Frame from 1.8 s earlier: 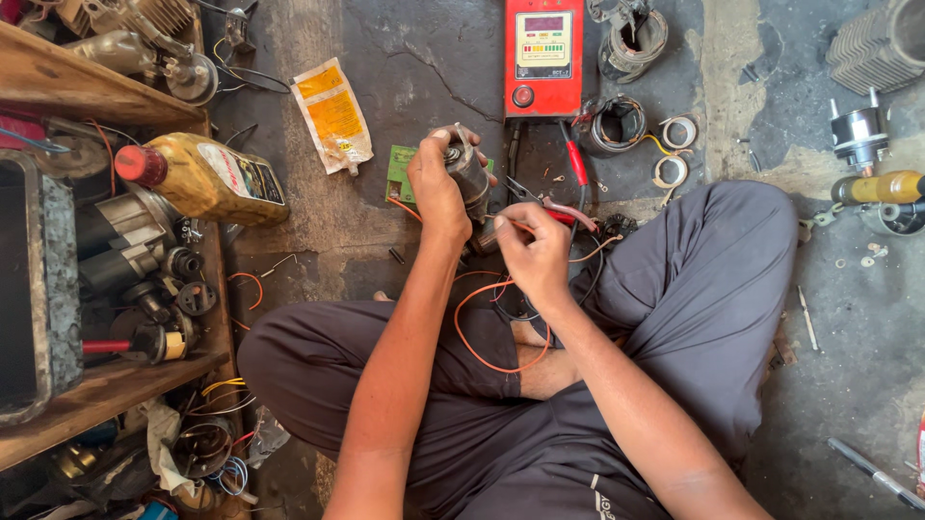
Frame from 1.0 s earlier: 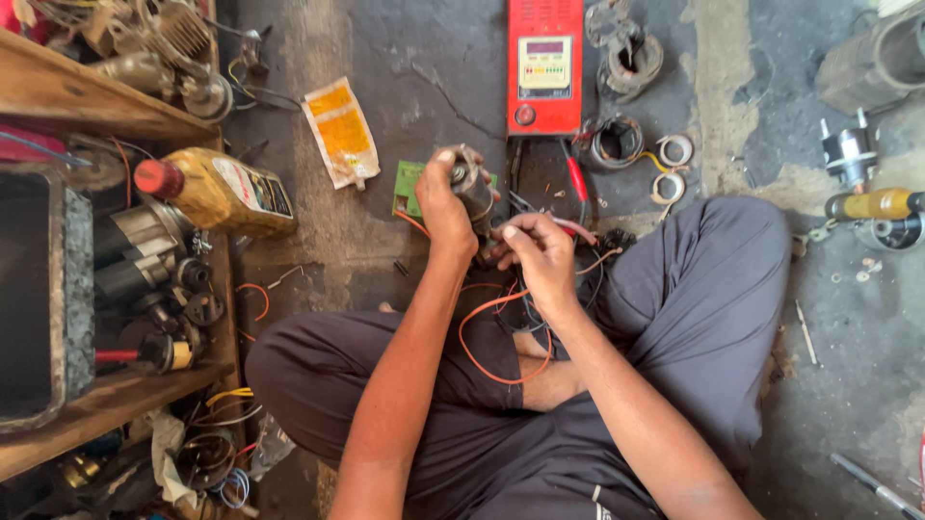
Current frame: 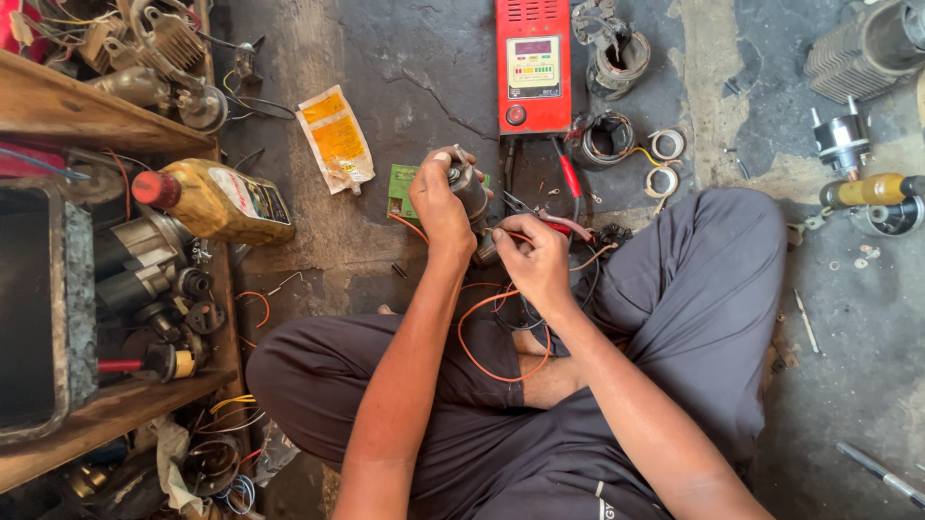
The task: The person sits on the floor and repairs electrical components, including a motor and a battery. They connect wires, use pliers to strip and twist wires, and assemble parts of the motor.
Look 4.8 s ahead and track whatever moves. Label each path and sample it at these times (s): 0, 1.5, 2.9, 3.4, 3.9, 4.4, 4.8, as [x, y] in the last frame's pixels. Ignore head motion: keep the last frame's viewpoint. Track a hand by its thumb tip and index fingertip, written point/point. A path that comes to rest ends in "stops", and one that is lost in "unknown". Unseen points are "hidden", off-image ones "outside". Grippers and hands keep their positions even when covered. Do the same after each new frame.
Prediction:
cylindrical starter solenoid body: [468, 189] [467, 187] [492, 326] [480, 313] [480, 312] [473, 331] [479, 323]
steel solenoid plunger: hidden hidden [579, 328] [625, 304] [610, 315] [605, 324] [619, 300]
small metal coil spring: hidden hidden hidden [474, 312] [476, 313] [470, 331] [478, 325]
long orange wire: [471, 355] [472, 353] [415, 284] stops
left hand: [440, 156]/[462, 156] [432, 151]/[460, 153] [476, 319]/[526, 238] [424, 290]/[506, 229] [413, 293]/[512, 236] [406, 333]/[514, 251] [427, 311]/[514, 241]
right hand: [495, 232]/[494, 231] [500, 232]/[506, 230] [572, 348]/[594, 298] [649, 326]/[620, 272] [635, 335]/[622, 284] [624, 350]/[627, 306] [652, 310]/[625, 271]

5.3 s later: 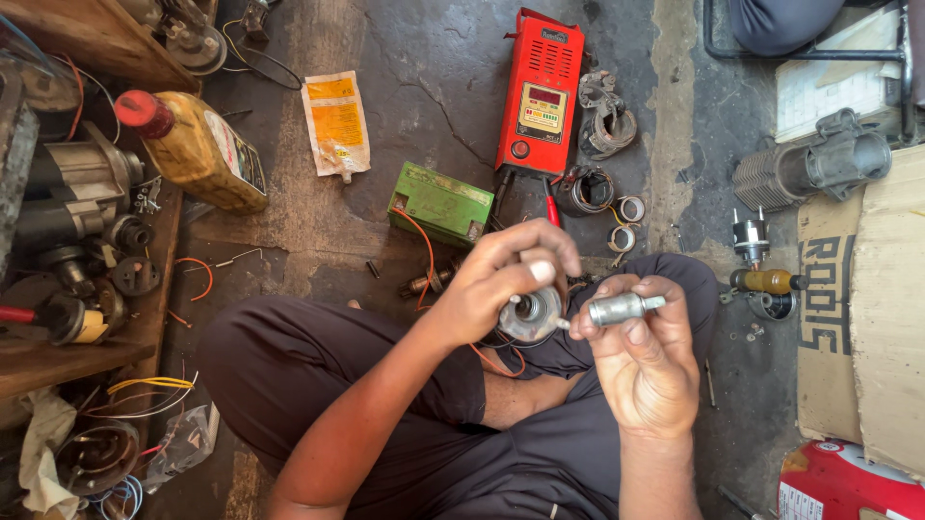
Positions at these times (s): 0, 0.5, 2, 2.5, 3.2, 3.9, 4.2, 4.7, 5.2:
cylindrical starter solenoid body: [530, 311] [542, 347] [554, 356] [556, 345] [547, 333] [564, 343] [562, 338] [560, 329] [558, 330]
steel solenoid plunger: [620, 308] [614, 312] [582, 326] [658, 386] [570, 369] [663, 359] [676, 347] [584, 350] [563, 336]
small metal coil spring: [528, 306] [544, 344] [557, 355] [557, 349] [576, 308] [592, 275] [583, 268] [573, 259] [577, 262]
left hand: [549, 270]/[571, 259] [586, 308]/[602, 303] [573, 274]/[602, 316] [558, 273]/[592, 311] [577, 291]/[570, 290] [581, 261]/[598, 294] [558, 250]/[583, 280] [556, 246]/[575, 272] [559, 249]/[576, 272]
right hand: [638, 327]/[641, 289] [607, 332]/[637, 301] [567, 348]/[601, 310] [690, 379]/[680, 345] [553, 369]/[562, 329] [679, 324]/[674, 275] [679, 367]/[723, 319] [550, 367]/[597, 324] [567, 348]/[580, 328]

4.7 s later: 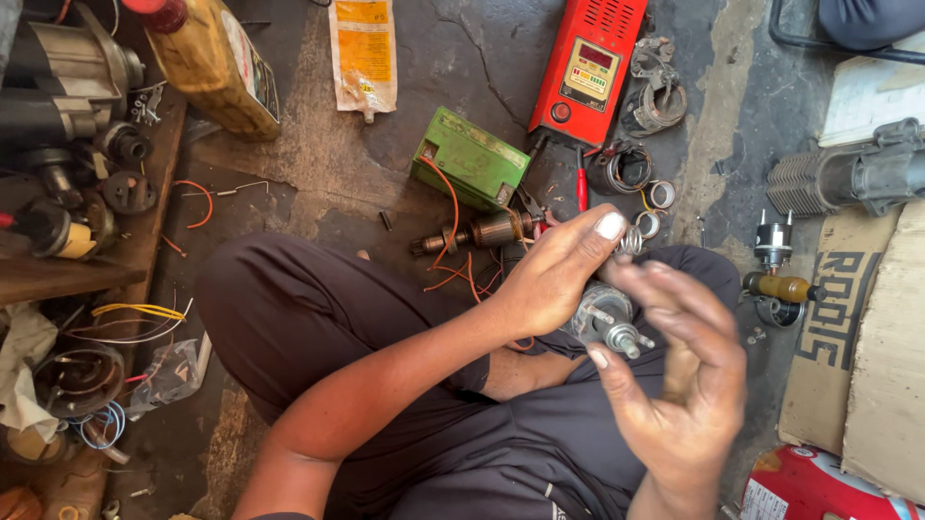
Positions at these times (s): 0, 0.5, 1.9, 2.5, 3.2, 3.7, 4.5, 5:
cylindrical starter solenoid body: [600, 313] [597, 315] [594, 311] [587, 293] [574, 287] [519, 199] [483, 162] [479, 159]
steel solenoid plunger: [623, 339] [611, 323] [602, 315] [592, 299] hidden hidden hidden hidden
small metal coil spring: [629, 241] [631, 245] [622, 242] [593, 220] [517, 122] [532, 97] stops
pale pinkish-tan wire: hidden hidden hidden hidden [554, 253] [554, 253] [554, 253] [538, 279]
left hand: [615, 224]/[624, 255] [618, 228]/[624, 256] [615, 226]/[615, 257] [584, 205]/[592, 231] [548, 133]/[524, 81] [514, 123]/[538, 163] [468, 99]/[496, 121] [465, 97]/[492, 117]
right hand: [592, 354]/[661, 317] [612, 336]/[634, 317] [608, 337]/[618, 318] [636, 312]/[656, 244] [626, 267]/[563, 269] [562, 260]/[559, 228] [615, 270]/[623, 245] [592, 298]/[593, 282]

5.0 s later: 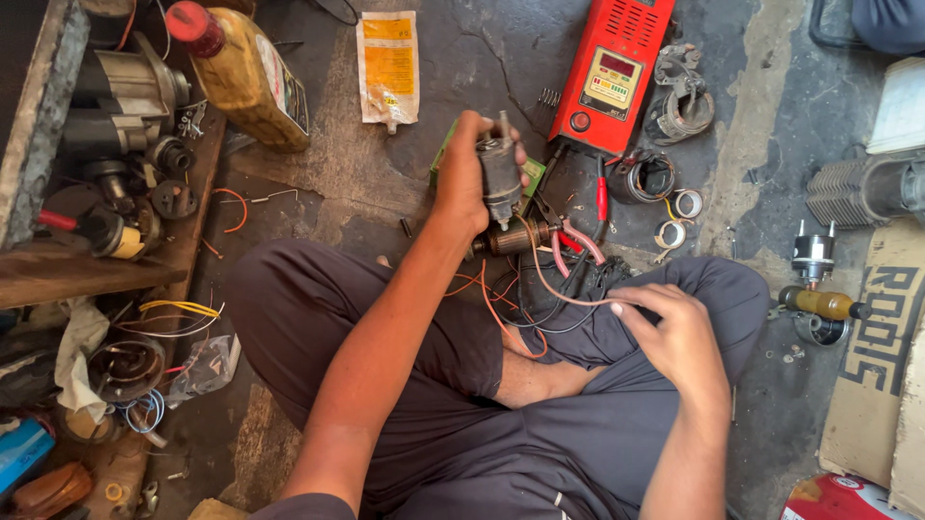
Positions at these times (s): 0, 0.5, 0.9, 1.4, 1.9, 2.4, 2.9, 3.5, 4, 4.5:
cylindrical starter solenoid body: [499, 173] [500, 173] [504, 174] [509, 175] [507, 173] [508, 177] [508, 178] [518, 178] stops
long orange wire: [488, 303] [488, 303] [484, 267] [516, 308] [544, 314] [529, 296] stops
pale pinkish-tan wire: [556, 293] [641, 270] stops
left hand: [485, 114]/[511, 133] [485, 114]/[511, 132] [490, 118]/[513, 133] [496, 127]/[520, 142] [497, 122]/[515, 134] [497, 123]/[520, 139] [498, 124]/[520, 141] [513, 132]/[530, 144] [515, 129]/[533, 143] [506, 126]/[537, 120]
right hand: [616, 311]/[617, 294] [475, 356]/[467, 342] [453, 312]/[442, 299] [490, 347]/[488, 336] [537, 297]/[533, 286] [522, 242]/[522, 231] [520, 235]/[521, 229] [526, 237]/[526, 229] stops

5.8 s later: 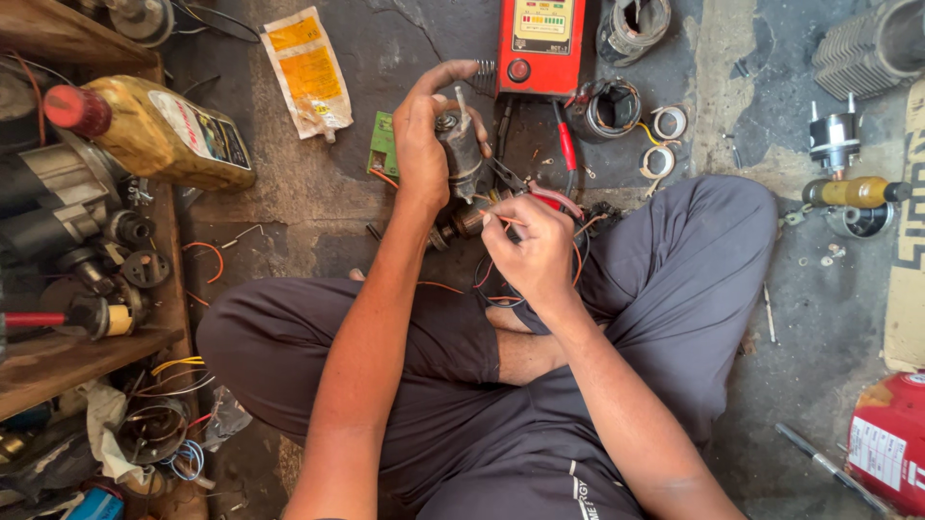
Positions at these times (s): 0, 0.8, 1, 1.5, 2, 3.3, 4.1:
cylindrical starter solenoid body: [461, 149] [464, 148] [466, 149] [469, 149] [470, 149] [462, 135] [477, 135]
left hand: [434, 97]/[472, 68] [438, 95]/[479, 74] [437, 92]/[479, 75] [441, 94]/[481, 76] [442, 94]/[483, 83] [440, 76]/[466, 95] [459, 76]/[485, 97]
right hand: [489, 215]/[494, 216] [490, 206]/[491, 203] [492, 197]/[493, 194] [489, 206]/[494, 208] [488, 205]/[493, 204] [510, 212]/[513, 209] [515, 201]/[519, 197]

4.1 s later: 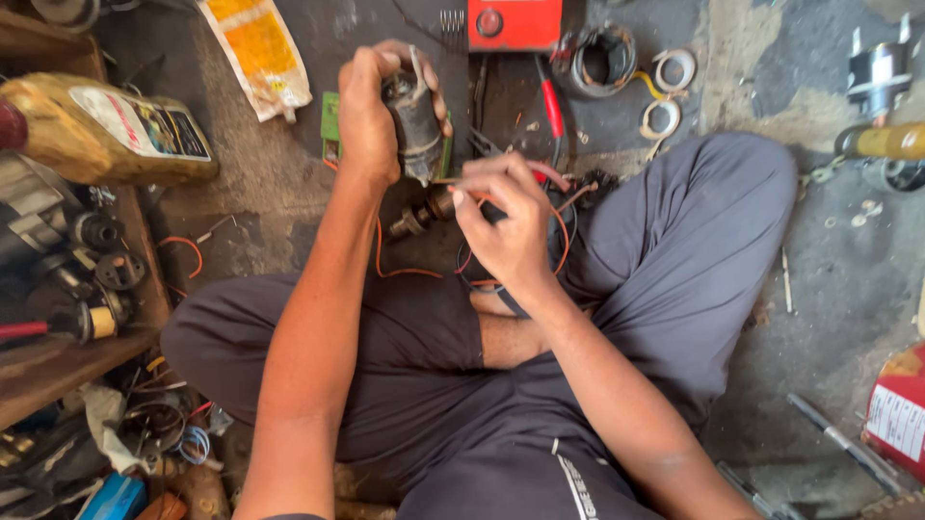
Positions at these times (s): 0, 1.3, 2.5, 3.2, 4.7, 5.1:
cylindrical starter solenoid body: [413, 123] [414, 121] [412, 121] [426, 125] [362, 243] [385, 226]
long orange wire: [441, 274] [434, 276] [423, 288] [403, 299] [296, 455] [296, 455]
left hand: [384, 57]/[418, 78] [383, 55]/[423, 82] [371, 49]/[413, 73] [395, 50]/[406, 59] [252, 151]/[324, 154] [287, 147]/[361, 158]
right hand: [460, 195]/[463, 190] [439, 190]/[443, 187] [444, 192]/[441, 181] [442, 188]/[443, 179] [451, 271]/[468, 261] [431, 303]/[457, 287]

